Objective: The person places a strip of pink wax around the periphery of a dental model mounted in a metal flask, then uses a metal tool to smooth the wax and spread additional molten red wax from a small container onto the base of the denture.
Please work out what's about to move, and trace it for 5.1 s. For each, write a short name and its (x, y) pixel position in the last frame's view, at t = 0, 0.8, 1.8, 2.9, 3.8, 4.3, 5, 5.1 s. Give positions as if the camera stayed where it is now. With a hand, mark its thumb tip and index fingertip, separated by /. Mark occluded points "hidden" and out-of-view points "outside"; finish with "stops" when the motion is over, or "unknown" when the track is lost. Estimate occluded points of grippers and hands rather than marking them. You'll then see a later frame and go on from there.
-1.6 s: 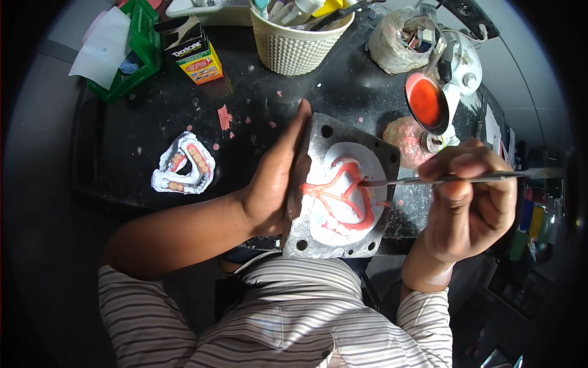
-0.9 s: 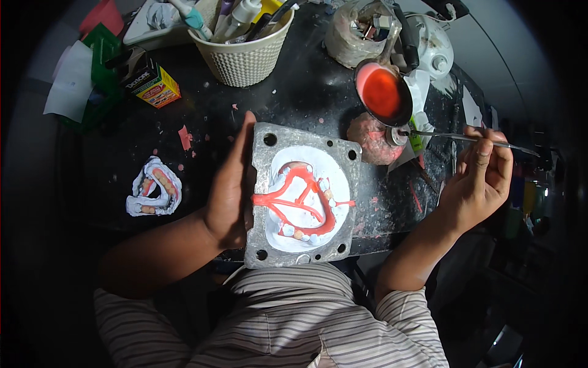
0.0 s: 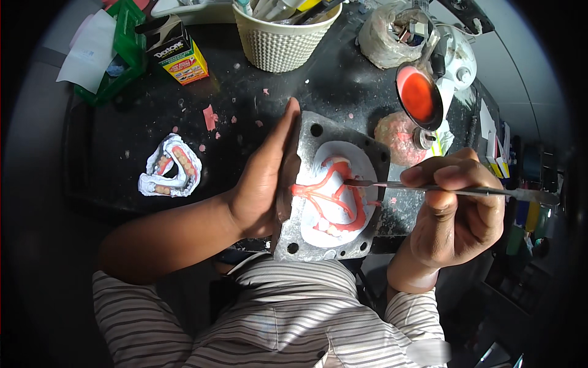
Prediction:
metal dental flask with plaster model: (333, 190) (333, 189) (331, 187) (329, 188) (328, 187) (317, 180) (312, 183) (320, 187)
metal wax spatula: (450, 190) (448, 191) (490, 154) (437, 207) (437, 202) (494, 170) (485, 155) (486, 155)
left hand: (283, 104)/(353, 135) (284, 101)/(353, 132) (275, 101)/(342, 129) (278, 100)/(343, 131) (279, 100)/(343, 128) (266, 99)/(325, 123) (262, 98)/(330, 124) (249, 100)/(317, 123)
right hand: (431, 189)/(444, 167) (439, 193)/(448, 173) (508, 160)/(508, 149) (436, 214)/(435, 203) (434, 205)/(427, 202) (505, 178)/(507, 165) (503, 159)/(502, 151) (502, 159)/(502, 153)

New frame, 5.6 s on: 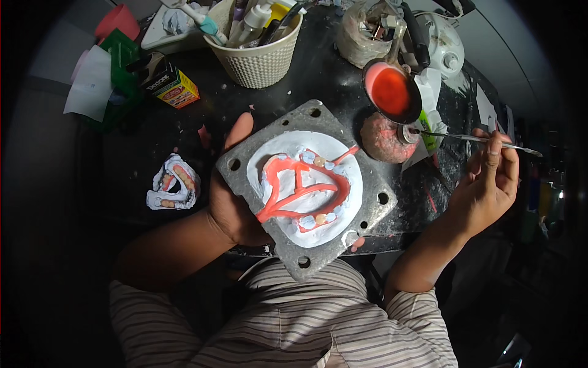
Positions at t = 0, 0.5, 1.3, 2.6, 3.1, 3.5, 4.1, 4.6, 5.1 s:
metal dental flask with plaster model: (307, 188) (318, 197) (316, 171) (303, 155) (306, 156) (306, 157) (307, 157) (307, 156) (302, 154)
metal wax spatula: (478, 140) (487, 145) (489, 151) (474, 165) (403, 220) (397, 225) (404, 219) (448, 187) (487, 148)
left hand: (239, 116)/(318, 125) (237, 189)/(324, 157) (241, 148)/(330, 140) (250, 133)/(298, 123) (261, 134)/(305, 125) (260, 135)/(303, 122) (260, 135)/(306, 122) (260, 129)/(304, 117) (253, 124)/(299, 114)
right hand: (495, 141)/(494, 136) (502, 150)/(500, 140) (504, 158)/(502, 147) (481, 171)/(492, 159) (375, 222)/(393, 212) (368, 230)/(392, 215) (371, 223)/(398, 209) (457, 192)/(466, 179) (493, 146)/(492, 141)

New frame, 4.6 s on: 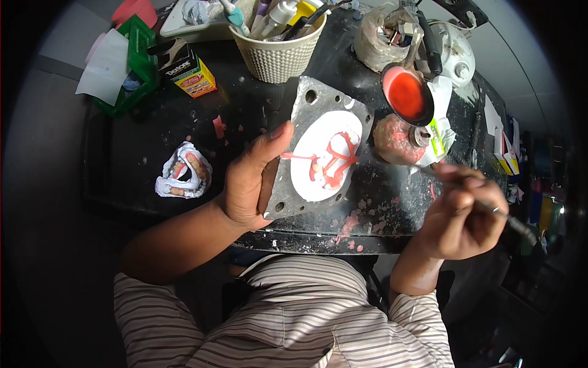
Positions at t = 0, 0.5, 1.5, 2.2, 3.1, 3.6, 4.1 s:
metal wax spatula: (455, 188) (491, 154) (480, 151) (434, 208) (490, 181) (446, 199) (447, 193)
left hand: (276, 122)/(318, 115) (269, 117)/(313, 111) (240, 118)/(332, 124) unknown
right hand: (463, 193)/(472, 181) (497, 153)/(497, 147) (484, 154)/(487, 145) (423, 206)/(434, 200) (483, 176)/(493, 166) (443, 198)/(450, 192) (432, 184)/(438, 184)

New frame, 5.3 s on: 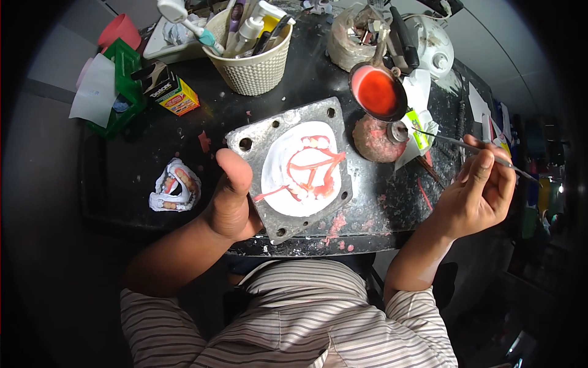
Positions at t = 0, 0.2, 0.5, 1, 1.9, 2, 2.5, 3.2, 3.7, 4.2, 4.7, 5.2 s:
metal wax spatula: (478, 151) (477, 147) (476, 148) (426, 192) (420, 190) (417, 194) (415, 194) (473, 175) (462, 147) (467, 203) (416, 206) (403, 208)
left hand: (210, 159)/(299, 131) (205, 160)/(293, 133) (210, 159)/(299, 134) (206, 161)/(297, 136) (210, 162)/(300, 134) (211, 162)/(300, 135) (213, 160)/(300, 137) (219, 160)/(293, 133) (275, 205)/(304, 115) (290, 225)/(292, 109) (293, 228)/(291, 108) (279, 206)/(289, 108)
right hand: (485, 151)/(484, 152) (482, 145)/(482, 147) (482, 146)/(483, 148) (406, 191)/(424, 178) (397, 183)/(409, 179) (393, 185)/(405, 182) (392, 185)/(402, 183) (457, 171)/(465, 162) (466, 146)/(469, 138) (455, 197)/(461, 190) (391, 200)/(404, 201) (384, 210)/(387, 202)

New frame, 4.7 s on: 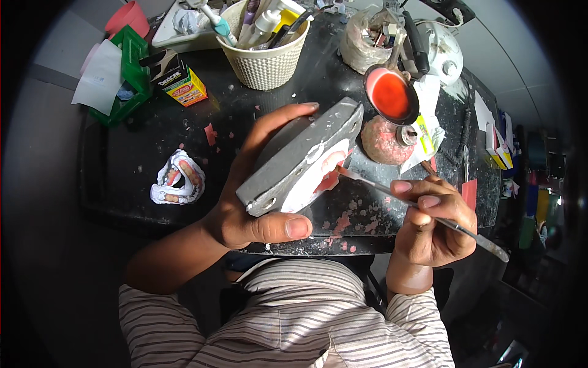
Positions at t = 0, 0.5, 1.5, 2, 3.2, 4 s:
metal dental flask with plaster model: (303, 162) (297, 162) (294, 162) (294, 163) (299, 165) (289, 153)
metal wax spatula: (424, 210) (412, 211) (377, 204) (357, 225) (340, 220) (465, 146)
left hand: (303, 226)/(305, 105) (291, 204)/(301, 105) (280, 191)/(303, 107) (273, 184)/(304, 113) (269, 159)/(312, 136) (206, 109)/(293, 105)
right hand: (400, 203)/(412, 204) (394, 212)/(397, 205) (350, 204)/(372, 204) (331, 223)/(349, 220) (321, 216)/(341, 213) (478, 171)/(485, 155)

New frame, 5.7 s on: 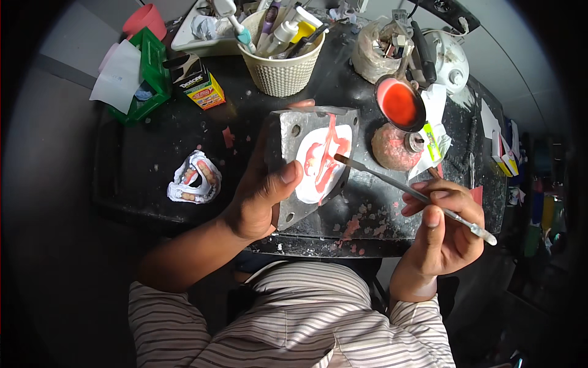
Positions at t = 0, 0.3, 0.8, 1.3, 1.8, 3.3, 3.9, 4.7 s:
metal wax spatula: (418, 196) (408, 195) (403, 203) (468, 190) (474, 174) (393, 231) (430, 227) (470, 155)
right hand: (428, 203)/(436, 195) (413, 201)/(425, 192) (403, 211)/(417, 203) (480, 200)/(484, 188) (490, 185)/(491, 175) (385, 233)/(398, 227) (431, 226)/(431, 215) (483, 166)/(481, 154)

